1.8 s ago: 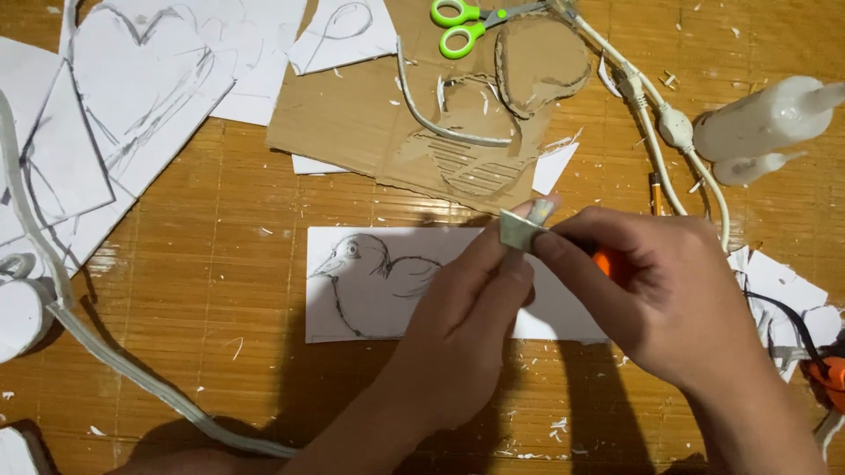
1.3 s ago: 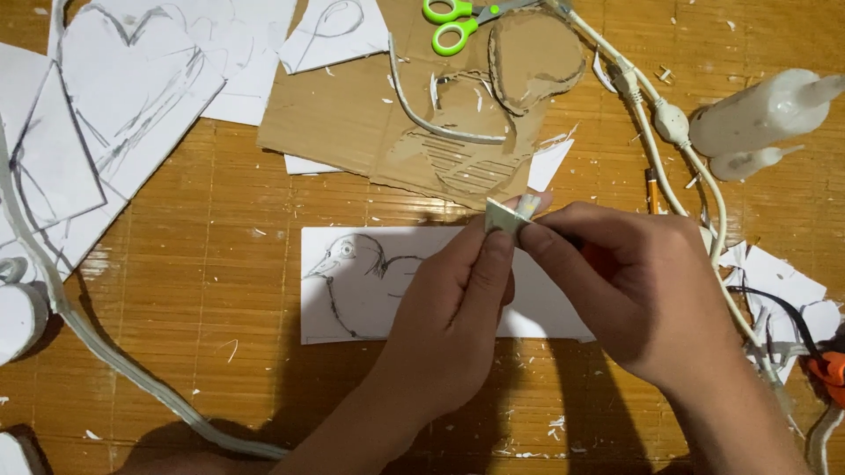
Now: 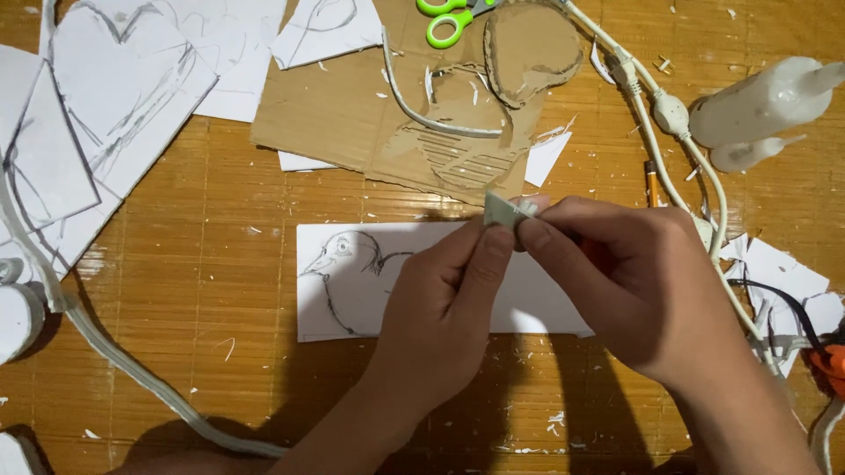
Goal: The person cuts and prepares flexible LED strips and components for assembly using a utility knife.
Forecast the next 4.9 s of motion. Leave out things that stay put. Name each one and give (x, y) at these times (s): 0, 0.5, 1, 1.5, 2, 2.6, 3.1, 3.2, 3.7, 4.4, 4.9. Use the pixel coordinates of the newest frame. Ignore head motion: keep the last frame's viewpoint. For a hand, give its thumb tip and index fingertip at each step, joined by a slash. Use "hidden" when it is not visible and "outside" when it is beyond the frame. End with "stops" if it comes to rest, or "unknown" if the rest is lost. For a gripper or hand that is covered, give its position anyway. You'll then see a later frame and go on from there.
left hand: (502, 240)/(531, 260) (502, 248)/(527, 210) (500, 242)/(520, 217) (498, 245)/(521, 222) (511, 257)/(519, 207) (500, 261)/(525, 204) (506, 264)/(533, 194) (508, 263)/(532, 198) stops
right hand: (526, 240)/(513, 259) (525, 248)/(515, 264) (530, 245)/(518, 265) (526, 250)/(517, 269) (526, 260)/(512, 273) (526, 247)/(533, 299) (526, 256)/(534, 302) (528, 253)/(542, 305) stops

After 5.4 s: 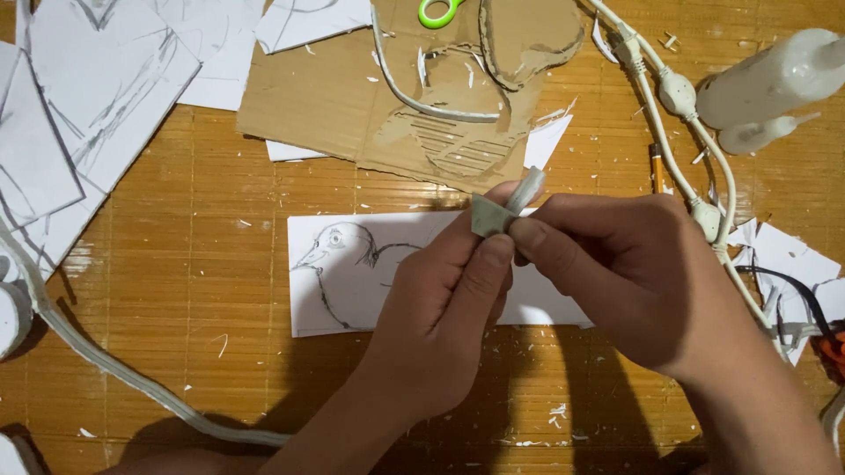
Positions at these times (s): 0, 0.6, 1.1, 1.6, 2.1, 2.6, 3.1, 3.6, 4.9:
orange and black utility knife: (577, 241) (576, 241) (577, 241) (577, 240) (576, 238) (578, 241) (578, 241) (576, 239) (552, 254)
left hand: (500, 250)/(533, 202) (498, 248)/(527, 194) (502, 252)/(531, 197) (499, 250)/(523, 189) (496, 247)/(519, 195) (498, 250)/(530, 192) (495, 250)/(524, 191) (498, 249)/(524, 191) (465, 233)/(486, 165)
right hand: (527, 239)/(531, 291) (527, 235)/(537, 291) (532, 236)/(541, 292) (528, 235)/(546, 296) (527, 233)/(536, 289) (531, 236)/(533, 289) (529, 234)/(537, 288) (528, 233)/(534, 284) (501, 255)/(498, 295)

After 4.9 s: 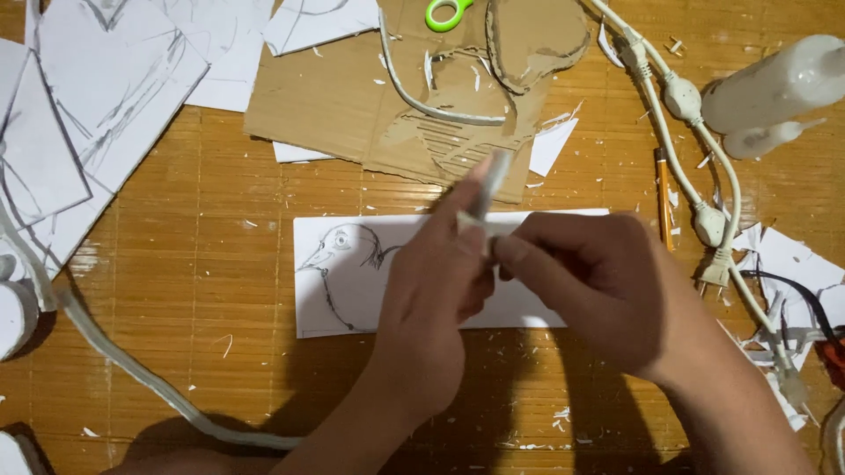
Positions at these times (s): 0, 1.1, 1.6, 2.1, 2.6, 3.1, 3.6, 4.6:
orange and black utility knife: (557, 257) (582, 237) (583, 246) (607, 231) (615, 239) (618, 243) (615, 251) (612, 247)
long white flexible LED strip: (244, 438) (248, 443) (248, 445) (251, 445) (251, 446) (254, 448) (254, 445) (263, 440)
left hand: (472, 236)/(492, 168) (488, 243)/(525, 215) (494, 248)/(526, 267) (502, 252)/(531, 203) (511, 259)/(550, 209) (506, 256)/(543, 205) (513, 263)/(551, 179) (518, 247)/(531, 298)
right hand: (507, 258)/(503, 297) (526, 220)/(515, 255) (528, 241)/(528, 276) (558, 202)/(554, 242) (574, 232)/(558, 261) (568, 234)/(552, 245) (559, 247)/(553, 269) (551, 261)/(533, 246)

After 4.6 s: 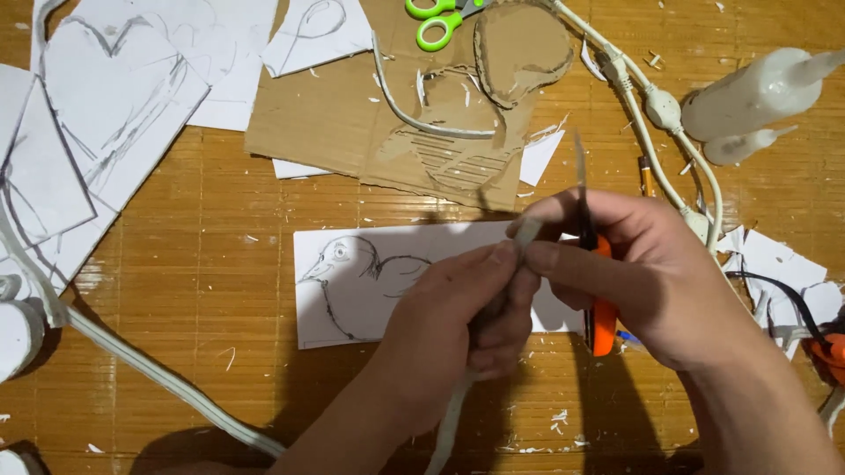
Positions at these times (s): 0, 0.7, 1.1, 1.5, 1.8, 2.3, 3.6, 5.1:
orange and black utility knife: (594, 245) (594, 261) (616, 240) (633, 222) (623, 287) (595, 266) (590, 272) (587, 263)
long white flexible LED strip: (257, 441) (264, 437) (268, 435) (276, 443) (270, 445) (280, 437) (288, 427) (288, 428)
left hand: (504, 248)/(517, 296) (495, 245)/(503, 305) (517, 250)/(534, 299) (520, 265)/(563, 271) (507, 251)/(542, 283) (507, 265)/(544, 265) (505, 287)/(530, 213) (504, 269)/(538, 228)
right hand: (537, 260)/(519, 246) (602, 209)/(527, 252) (545, 262)/(542, 250) (572, 216)/(547, 218) (592, 262)/(586, 304) (541, 272)/(537, 308) (534, 283)/(505, 289) (531, 268)/(516, 283)

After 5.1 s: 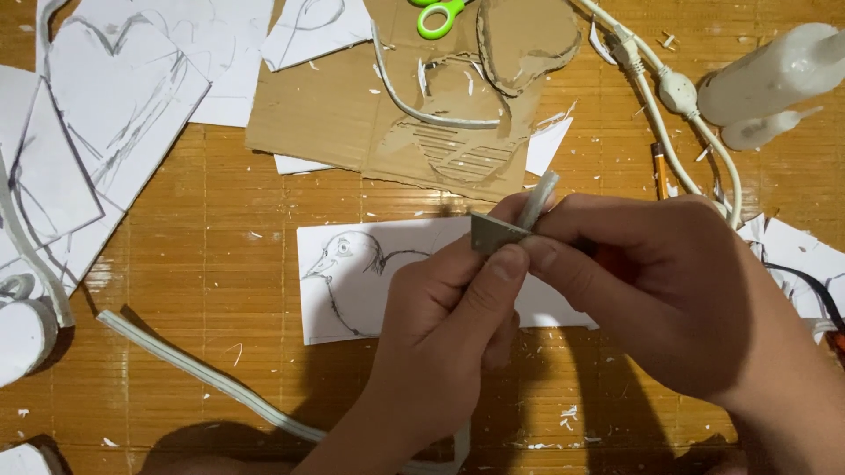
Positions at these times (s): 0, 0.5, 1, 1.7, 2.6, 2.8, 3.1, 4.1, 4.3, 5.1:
orange and black utility knife: (597, 257) (596, 266) (604, 257) (611, 258) (607, 256) (606, 255) (610, 253) (609, 242) (610, 244) (599, 250)
left hand: (508, 264)/(545, 222) (526, 270)/(544, 212) (516, 278)/(548, 203) (515, 279)/(538, 210) (515, 274)/(538, 210) (515, 268)/(542, 206) (517, 265)/(546, 221) (518, 264)/(528, 226) (517, 261)/(531, 246) (505, 258)/(524, 207)
right hand: (538, 263)/(523, 278) (533, 278)/(518, 307) (554, 261)/(525, 276) (549, 265)/(524, 279) (546, 264)/(526, 278) (547, 260)/(527, 277) (545, 257)/(533, 281) (548, 250)/(532, 262) (544, 248)/(533, 263) (534, 246)/(525, 265)

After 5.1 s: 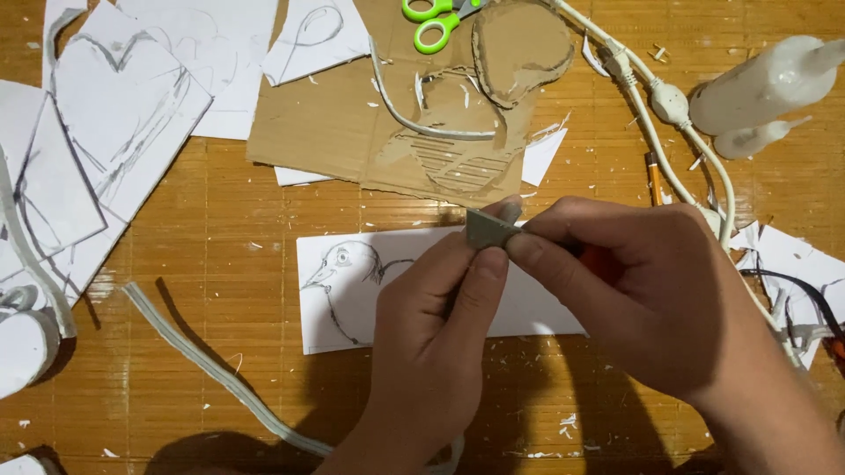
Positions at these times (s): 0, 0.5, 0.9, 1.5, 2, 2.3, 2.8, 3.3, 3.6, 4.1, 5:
orange and black utility knife: (589, 257) (593, 252) (612, 226) (554, 268) (615, 228) (613, 241) (720, 223) (736, 196) (672, 216) (636, 224) (641, 221)
long white flexible LED strip: (297, 439) (298, 439) (297, 443) (373, 469) (356, 461) (327, 464) (270, 435) (285, 438) (268, 432) (281, 432) (303, 444)
white foam board with bird drawing: (515, 286) (515, 286) (515, 286) (515, 286) (515, 286) (450, 289) (461, 211) (508, 229) (487, 231) stops
left hand: (495, 266)/(514, 216) (500, 269)/(519, 223) (497, 258)/(520, 221) (471, 234)/(484, 237) (451, 239)/(424, 247) (374, 253)/(355, 247) (277, 217)/(218, 203) (263, 180)/(298, 187) (465, 210)/(501, 199) (517, 242)/(537, 275) (542, 271)/(552, 269)
right hand: (525, 254)/(517, 273) (531, 258)/(523, 280) (567, 205)/(552, 243) (522, 291)/(540, 318) (582, 244)/(611, 252) (585, 255)/(605, 236) (673, 187)/(662, 172) (686, 169)/(693, 153) (598, 196)/(591, 172) (577, 228)/(546, 209) (583, 221)/(575, 198)

